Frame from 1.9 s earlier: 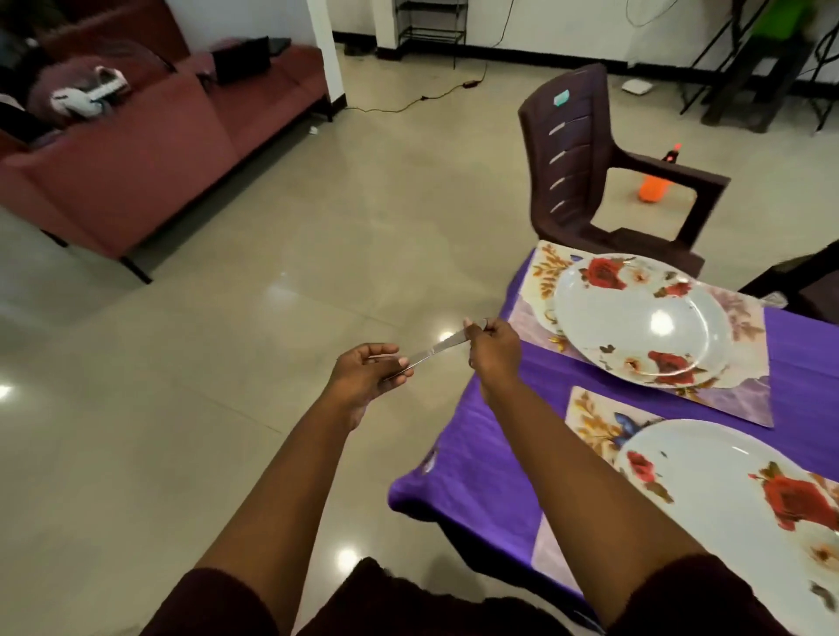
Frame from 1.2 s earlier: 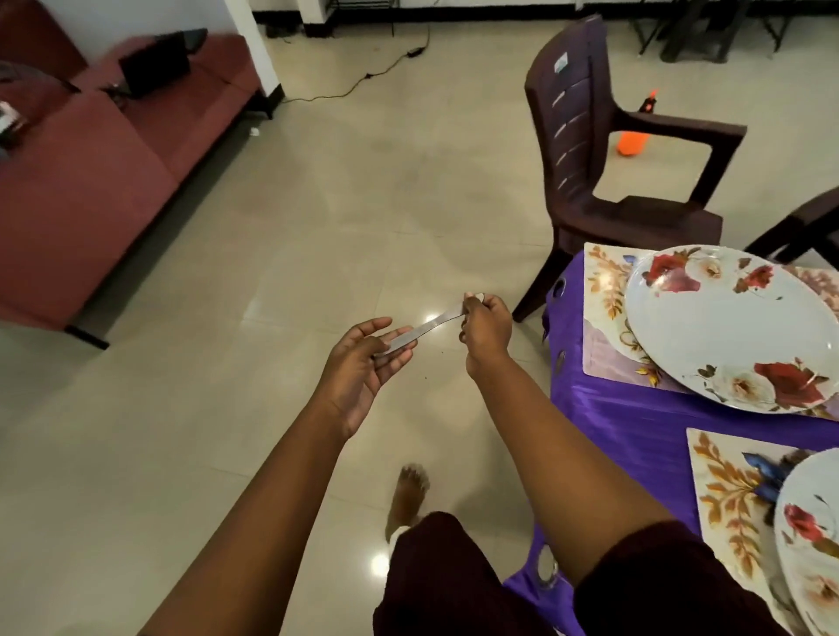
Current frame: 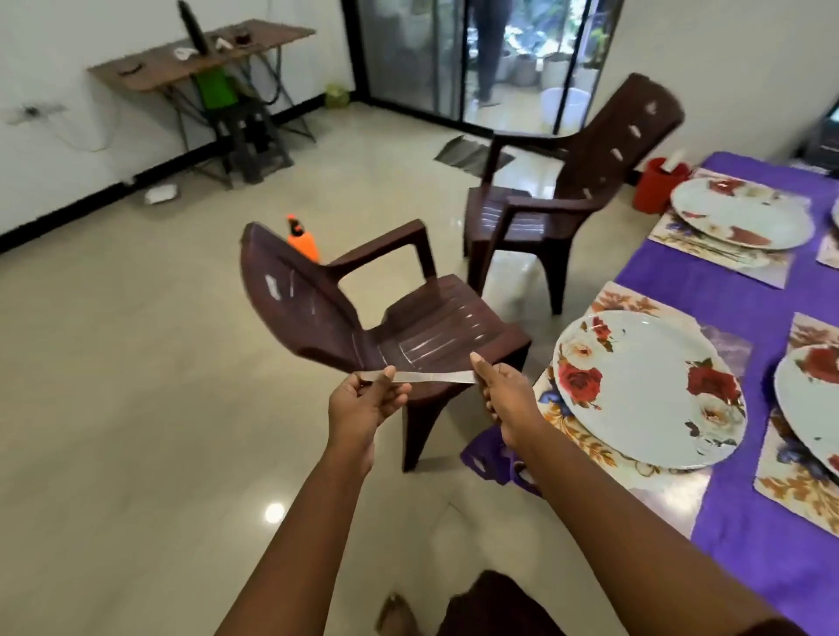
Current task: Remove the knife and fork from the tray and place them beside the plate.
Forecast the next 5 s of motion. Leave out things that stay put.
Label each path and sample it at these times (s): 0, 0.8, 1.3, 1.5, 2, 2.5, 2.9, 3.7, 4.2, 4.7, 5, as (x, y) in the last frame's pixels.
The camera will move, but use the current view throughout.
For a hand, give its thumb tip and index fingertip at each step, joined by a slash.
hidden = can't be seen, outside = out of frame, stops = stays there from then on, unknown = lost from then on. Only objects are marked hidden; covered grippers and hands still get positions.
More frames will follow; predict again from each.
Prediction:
silver table knife: (419, 376) (583, 308) (597, 370) (580, 399) (588, 427) (597, 440) (599, 442) (564, 420) hidden hidden hidden
left hand: (393, 366)/(393, 372) (543, 318)/(547, 310) (553, 384)/(563, 381) (540, 408)/(546, 404) (541, 414)/(550, 420) (542, 427)/(558, 429) (548, 432)/(562, 432) (696, 493)/(729, 478) outside outside outside
right hand: (476, 353)/(486, 380) (626, 339)/(634, 342) (653, 433)/(661, 431) (627, 474)/(637, 474) (631, 499)/(632, 494) (633, 489)/(636, 500) (633, 485)/(641, 501) (749, 571)/(745, 591) outside outside outside

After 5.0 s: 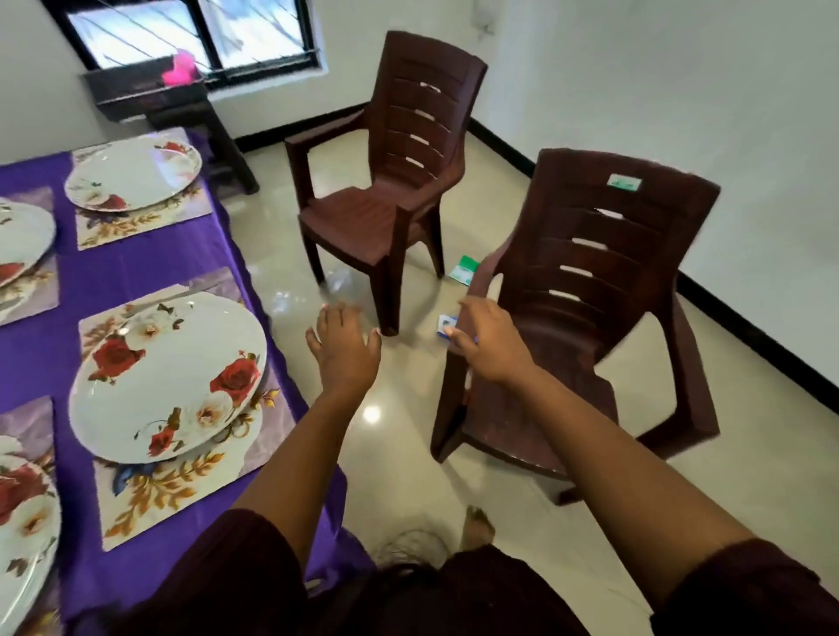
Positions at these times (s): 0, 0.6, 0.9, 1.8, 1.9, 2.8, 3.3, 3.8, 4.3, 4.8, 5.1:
left hand: (372, 328)/(356, 302) (366, 237)/(351, 246) (349, 185)/(343, 183) (254, 120)/(254, 116) (240, 119)/(238, 114) (190, 56)/(183, 48) (171, 29)/(168, 28) (142, 29)/(141, 29) (129, 27)/(129, 28) (127, 42)/(126, 47) (137, 62)/(137, 67)
right hand: (450, 325)/(462, 301) (436, 235)/(436, 235) (397, 185)/(403, 188) (306, 103)/(315, 117) (289, 100)/(298, 113) (228, 49)/(234, 58) (202, 31)/(207, 38) (170, 21)/(173, 22) (157, 13)/(157, 12) (144, 23)/(143, 25) (148, 49)/(149, 53)

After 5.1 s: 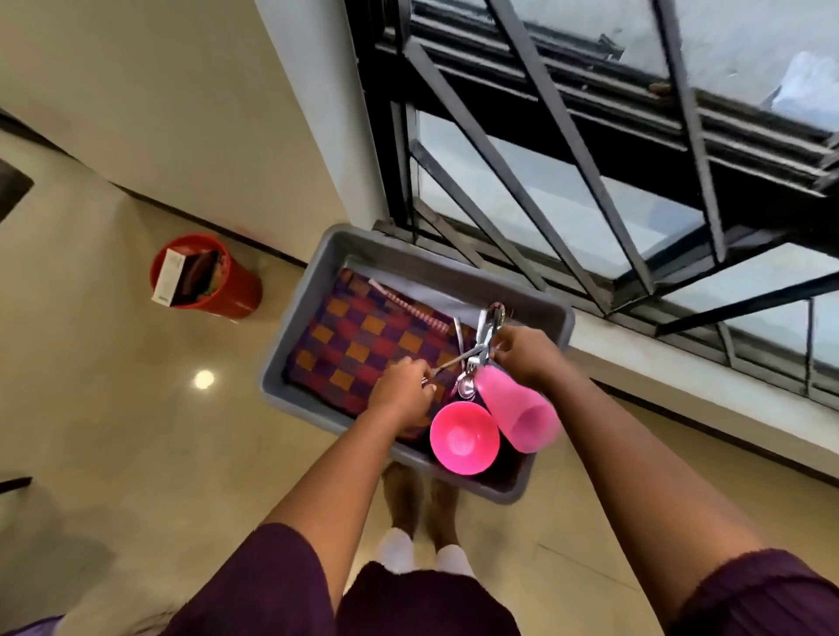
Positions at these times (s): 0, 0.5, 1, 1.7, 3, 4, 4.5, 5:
silver fork: (454, 361) (461, 367) (427, 367) (433, 371) (407, 360) outside outside outside
silver fork: hidden hidden (476, 340) (479, 340) (447, 360) outside outside outside
left hand: (433, 383)/(428, 375) (435, 386)/(449, 367) (415, 380)/(424, 376) (430, 373)/(438, 364) (384, 376)/(406, 365) outside outside outside
right hand: (496, 349)/(494, 346) (481, 344)/(473, 335) (488, 330)/(490, 336) (484, 347)/(496, 344) (446, 373)/(445, 365) outside outside outside

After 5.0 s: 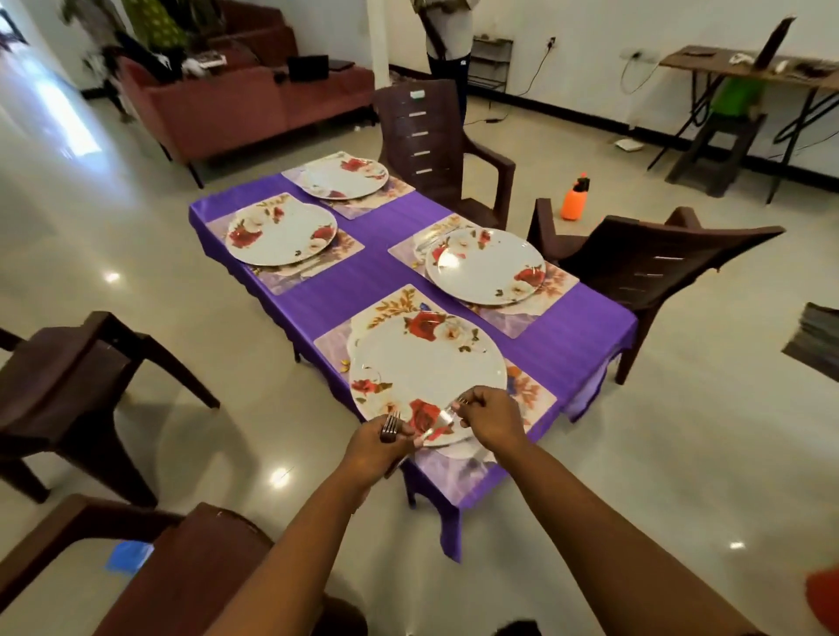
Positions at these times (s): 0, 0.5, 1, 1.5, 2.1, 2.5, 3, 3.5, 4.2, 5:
silver fork: (385, 443) (327, 338) (338, 329) (342, 336) (327, 308) (314, 289) (293, 251) (244, 212) (249, 206) (253, 218)
silver fork: (434, 426) (369, 316) (369, 314) (372, 323) (362, 330) stops
left hand: (419, 444)/(411, 440) (351, 332)/(347, 329) (352, 326)/(354, 325) (360, 330)/(358, 330) (338, 308)/(339, 296) (320, 293)/(323, 281) (272, 262)/(277, 260) (219, 224)/(218, 221) (230, 211)/(229, 212) (236, 220)/(236, 220)
right hand: (459, 411)/(455, 411) (391, 300)/(390, 303) (391, 299)/(393, 299) (392, 302)/(397, 305) (385, 275)/(394, 289) (321, 275)/(324, 280) (316, 239)/(313, 240) (271, 198)/(267, 197) (273, 190)/(273, 193) (277, 201)/(283, 206)

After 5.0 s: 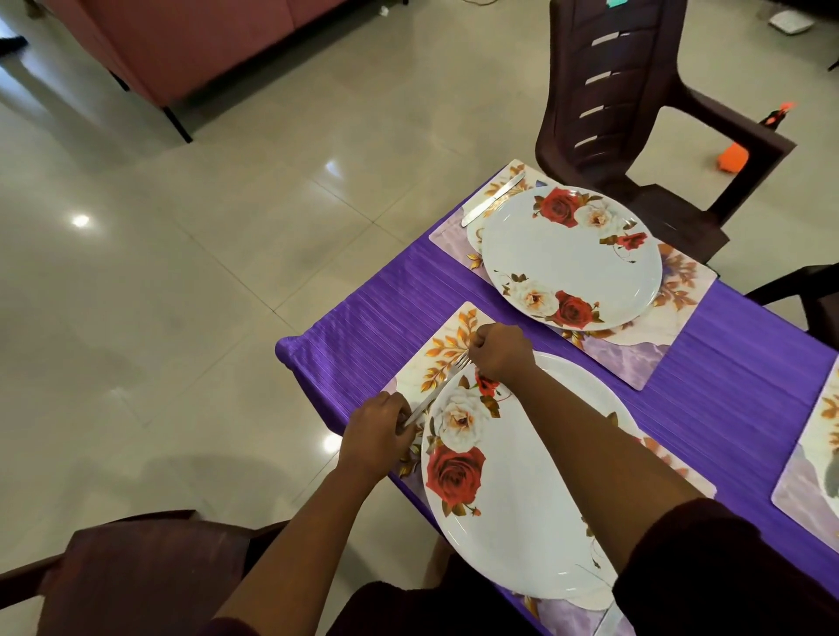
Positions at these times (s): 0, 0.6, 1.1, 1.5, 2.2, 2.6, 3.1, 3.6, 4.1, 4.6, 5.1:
left hand: (419, 420)/(409, 407) (434, 373)/(428, 352) (614, 513)/(613, 455) outside outside unknown
right hand: (473, 343)/(478, 344) (532, 363)/(535, 352) (729, 602)/(732, 582) outside unknown

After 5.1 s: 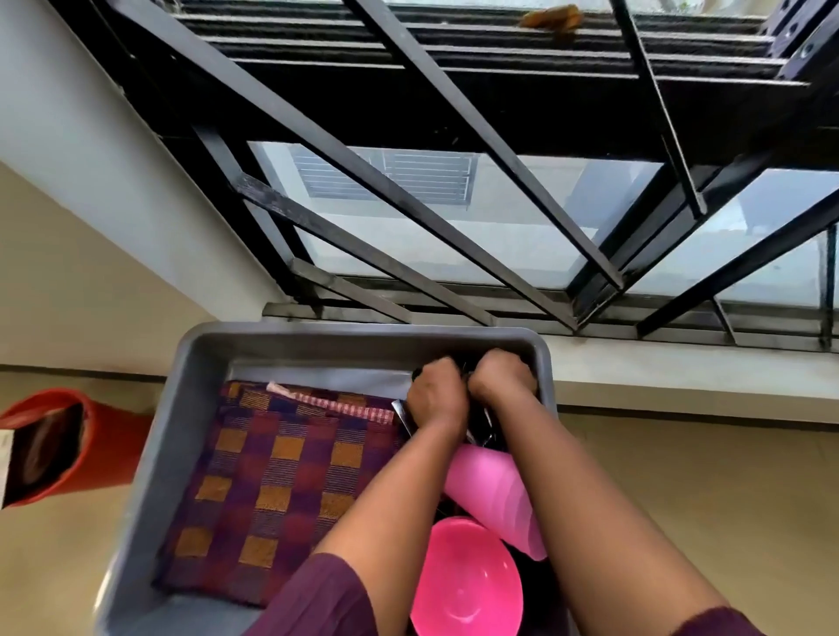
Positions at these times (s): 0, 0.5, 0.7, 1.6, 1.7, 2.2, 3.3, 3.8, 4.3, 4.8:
silver fork: (449, 401) (430, 398) (387, 426) outside hidden hidden hidden hidden hidden hidden
silver fork: (491, 398) (482, 387) (493, 358) hidden hidden hidden hidden hidden hidden hidden
left hand: (449, 374)/(450, 377) (422, 350)/(417, 356) (385, 336)/(378, 347) unknown
right hand: (478, 376)/(489, 378) (493, 338)/(498, 339) (522, 328)/(532, 325) outside unknown

